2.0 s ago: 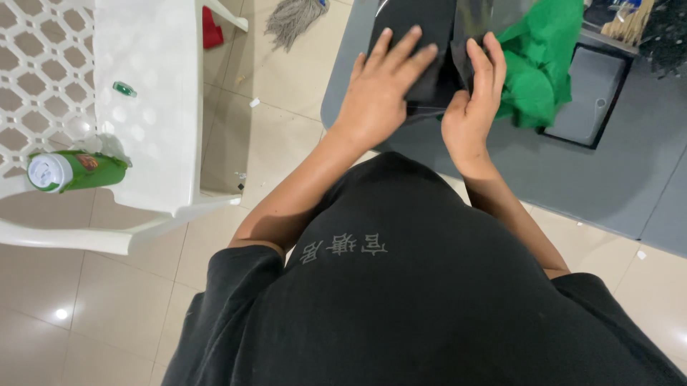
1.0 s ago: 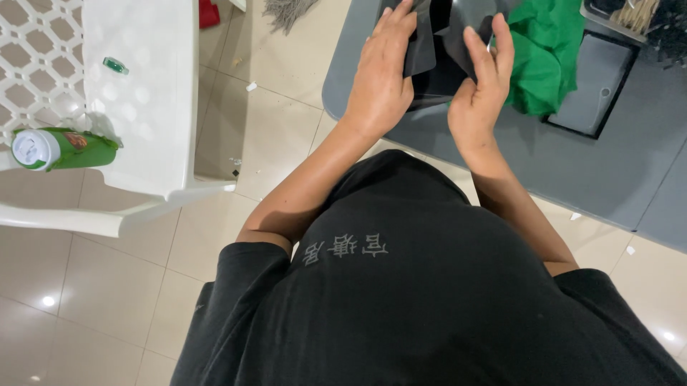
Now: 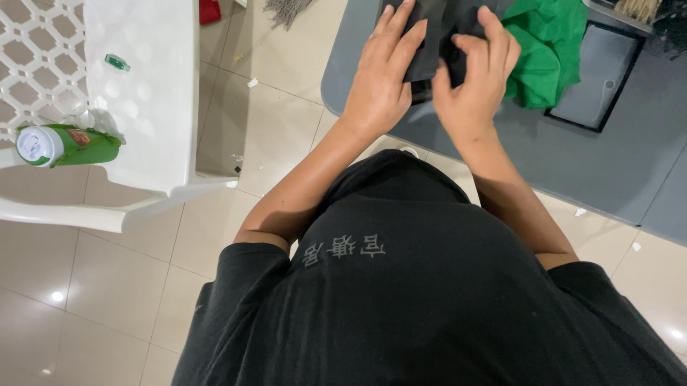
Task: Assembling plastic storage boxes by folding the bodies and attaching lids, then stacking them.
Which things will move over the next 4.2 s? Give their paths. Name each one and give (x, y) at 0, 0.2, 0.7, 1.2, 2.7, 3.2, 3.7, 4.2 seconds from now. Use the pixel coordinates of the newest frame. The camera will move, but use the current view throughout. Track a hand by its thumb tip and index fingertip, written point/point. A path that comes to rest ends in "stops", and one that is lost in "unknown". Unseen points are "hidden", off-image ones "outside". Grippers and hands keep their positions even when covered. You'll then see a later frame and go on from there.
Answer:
left hand: (396, 73)/(421, 21) (392, 72)/(415, 17) (429, 91)/(430, 41) (425, 73)/(423, 44) (404, 64)/(414, 20) (412, 67)/(417, 42) (412, 72)/(423, 51) (402, 59)/(415, 17)
right hand: (450, 61)/(461, 40) (501, 38)/(498, 48) (497, 45)/(496, 52) (490, 48)/(507, 12) (463, 74)/(461, 48) (455, 73)/(463, 53) (460, 72)/(471, 40) (467, 67)/(471, 41)

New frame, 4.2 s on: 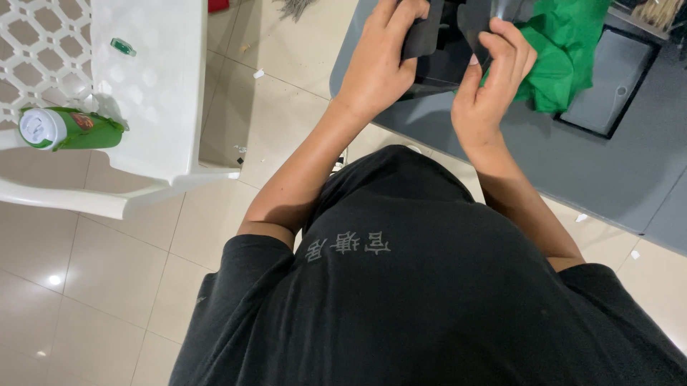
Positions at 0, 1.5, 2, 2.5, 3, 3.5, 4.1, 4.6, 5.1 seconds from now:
black folding plastic box: (451, 27) (441, 47) (442, 48) (444, 49) (445, 55) (444, 56) (452, 45) (453, 35) (448, 31)
left hand: (408, 56)/(422, 12) (393, 49)/outside (391, 39)/outside (392, 35)/outside (389, 38)/outside (389, 37)/outside (414, 53)/(433, 10) (421, 79)/(427, 23) (430, 74)/(420, 15)

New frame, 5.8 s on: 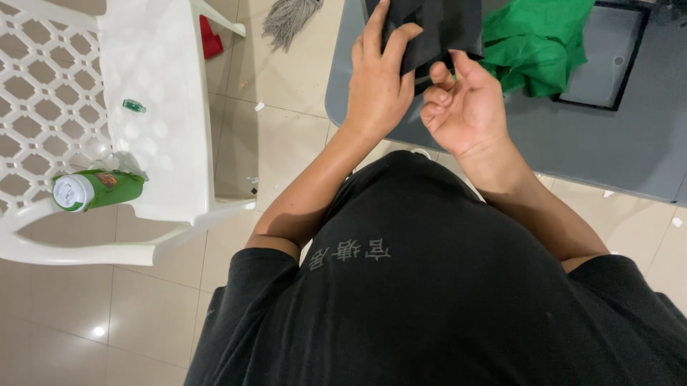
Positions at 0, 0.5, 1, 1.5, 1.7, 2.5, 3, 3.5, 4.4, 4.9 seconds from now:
black folding plastic box: (429, 21) (422, 23) (428, 29) (431, 35) (435, 36) (423, 15) (415, 20) (416, 17) (416, 31) (419, 26)
left hand: (404, 75)/(418, 31) (401, 82)/(421, 39) (403, 75)/(410, 33) (398, 74)/(409, 29) (412, 80)/(418, 32) (433, 82)/(431, 62) (426, 92)/(426, 74) (432, 90)/(428, 72) (427, 78)/(444, 64) (429, 88)/(442, 68)
right hand: (462, 54)/(451, 58) (458, 47)/(451, 65) (453, 46)/(443, 54) (453, 57)/(443, 66) (452, 61)/(443, 70) (446, 65)/(448, 91) (442, 85)/(445, 101) (459, 81)/(459, 106) (462, 78)/(466, 89) (459, 97)/(456, 99)

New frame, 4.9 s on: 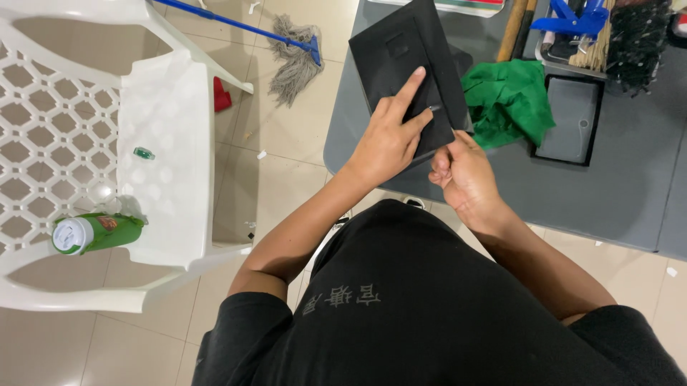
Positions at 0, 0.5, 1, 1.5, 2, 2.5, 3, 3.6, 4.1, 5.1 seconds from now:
black folding plastic box: (409, 75) (404, 86) (388, 116) (383, 129) (385, 131) (398, 95) (439, 87) (404, 85) (411, 80) (419, 85)
left hand: (419, 129)/(431, 113) (420, 135)/(419, 124) (419, 150)/(417, 139) (417, 157)/(417, 145) (416, 156)/(415, 145) (440, 170)/(431, 115) (436, 167)/(434, 133) (410, 112)/(406, 106) (427, 89)/(437, 84) (434, 82)/(433, 65)
right hand: (447, 137)/(443, 139) (444, 144)/(441, 153) (439, 142)/(438, 148) (436, 147)/(438, 156) (438, 153)/(442, 158) (461, 130)/(457, 142) (486, 122)/(485, 140) (463, 116)/(459, 137) (469, 104)/(464, 128) (460, 95)/(460, 110)

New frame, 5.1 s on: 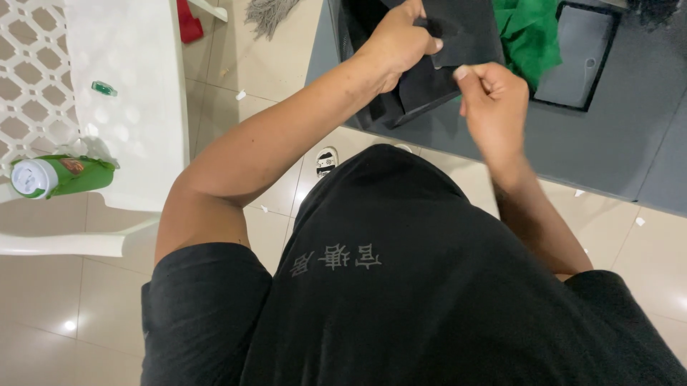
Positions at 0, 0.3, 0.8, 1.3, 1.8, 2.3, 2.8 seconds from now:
left hand: (440, 47)/(442, 26) (441, 54)/(442, 34) (449, 44)/(455, 5) (447, 48)/(450, 20) (448, 47)/(456, 13) (456, 42)/(453, 8) (459, 49)/(457, 7)
right hand: (470, 66)/(467, 84) (481, 40)/(503, 1) (468, 60)/(498, 6) (481, 71)/(480, 54) (455, 73)/(468, 68) (449, 81)/(468, 63) (447, 84)/(466, 61)

